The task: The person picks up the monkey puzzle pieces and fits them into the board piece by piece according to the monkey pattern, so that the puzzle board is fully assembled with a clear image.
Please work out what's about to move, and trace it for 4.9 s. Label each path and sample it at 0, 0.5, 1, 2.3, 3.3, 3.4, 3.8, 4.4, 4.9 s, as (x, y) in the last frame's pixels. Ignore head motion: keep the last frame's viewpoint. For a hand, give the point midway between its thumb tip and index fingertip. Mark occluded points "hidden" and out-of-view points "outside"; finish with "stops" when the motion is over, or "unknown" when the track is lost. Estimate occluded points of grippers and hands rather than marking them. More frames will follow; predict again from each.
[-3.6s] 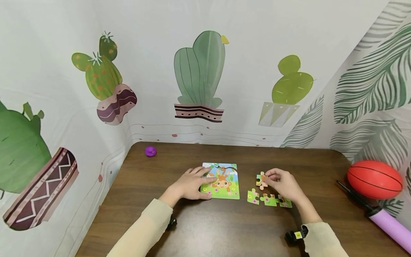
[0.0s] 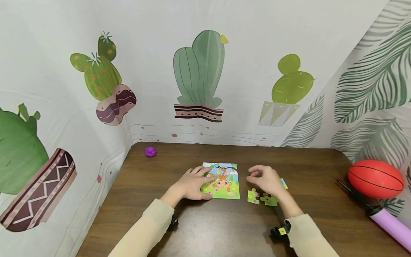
blue and orange puzzle piece: (283, 183) (283, 183) (280, 183) (281, 183) (251, 175) (246, 175) (233, 177) stops
right hand: (249, 176) (284, 183) (280, 183) (286, 183) (257, 173) (251, 173) (238, 175) (235, 177) (236, 178)

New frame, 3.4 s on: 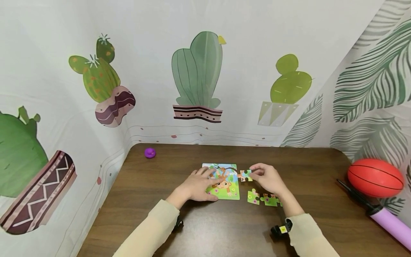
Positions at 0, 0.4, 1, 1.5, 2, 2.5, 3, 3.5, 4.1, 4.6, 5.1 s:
blue and orange puzzle piece: (245, 176) (232, 177) stops
right hand: (251, 173) (237, 175) (234, 177) (236, 178) (247, 183) (255, 197) (254, 199) (253, 200) (253, 200) (255, 199) (255, 194)

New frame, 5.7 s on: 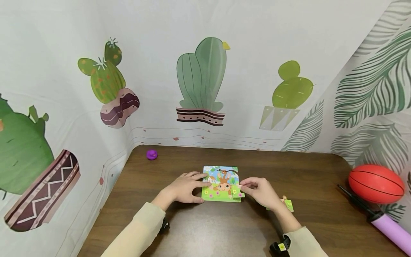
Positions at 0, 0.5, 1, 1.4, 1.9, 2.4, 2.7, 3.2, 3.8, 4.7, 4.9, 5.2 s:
green flowered corner puzzle piece: (238, 191) (220, 189) (211, 191) (211, 191) stops
right hand: (241, 188) (224, 187) (217, 189) (216, 188) (214, 189) (214, 190) (215, 190) (215, 190) (223, 187) (268, 196) (269, 201) (268, 204)

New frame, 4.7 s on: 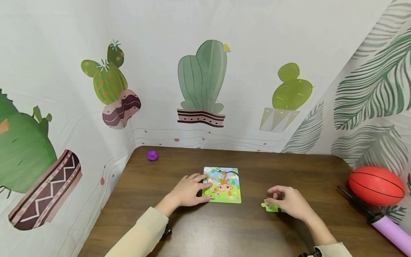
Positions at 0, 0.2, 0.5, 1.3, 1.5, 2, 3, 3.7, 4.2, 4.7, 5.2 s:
green edge puzzle piece with pink flower: (270, 206) (270, 206) (270, 205) (270, 205) (270, 205) (270, 205) (271, 204) (263, 195) (247, 193) (233, 191) (224, 192)
right hand: (268, 197) (269, 202) (268, 205) (268, 206) (268, 207) (269, 207) (268, 201) (263, 192) (249, 189) (234, 188) (225, 189)

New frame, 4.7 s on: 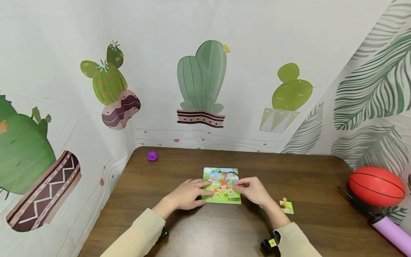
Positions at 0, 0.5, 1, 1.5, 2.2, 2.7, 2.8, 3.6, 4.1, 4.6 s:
green edge puzzle piece with pink flower: (233, 192) (224, 193) (222, 193) (221, 193) (221, 194) (221, 194) (221, 194) (222, 196) stops
right hand: (234, 188) (225, 190) (223, 190) (221, 190) (225, 190) (228, 193) (228, 194) (229, 196) (244, 191) (275, 196)

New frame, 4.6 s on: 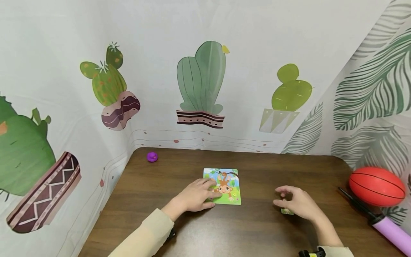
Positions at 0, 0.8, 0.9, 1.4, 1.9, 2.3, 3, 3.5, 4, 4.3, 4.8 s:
green corner puzzle piece with orange tab: (286, 211) (287, 206) (287, 206) (287, 206) (288, 206) (287, 205) (269, 195) (246, 191) (236, 192) stops
right hand: (275, 197) (287, 208) (288, 209) (289, 210) (289, 210) (290, 208) (273, 194) (250, 190) (240, 190) (239, 190) (237, 190)

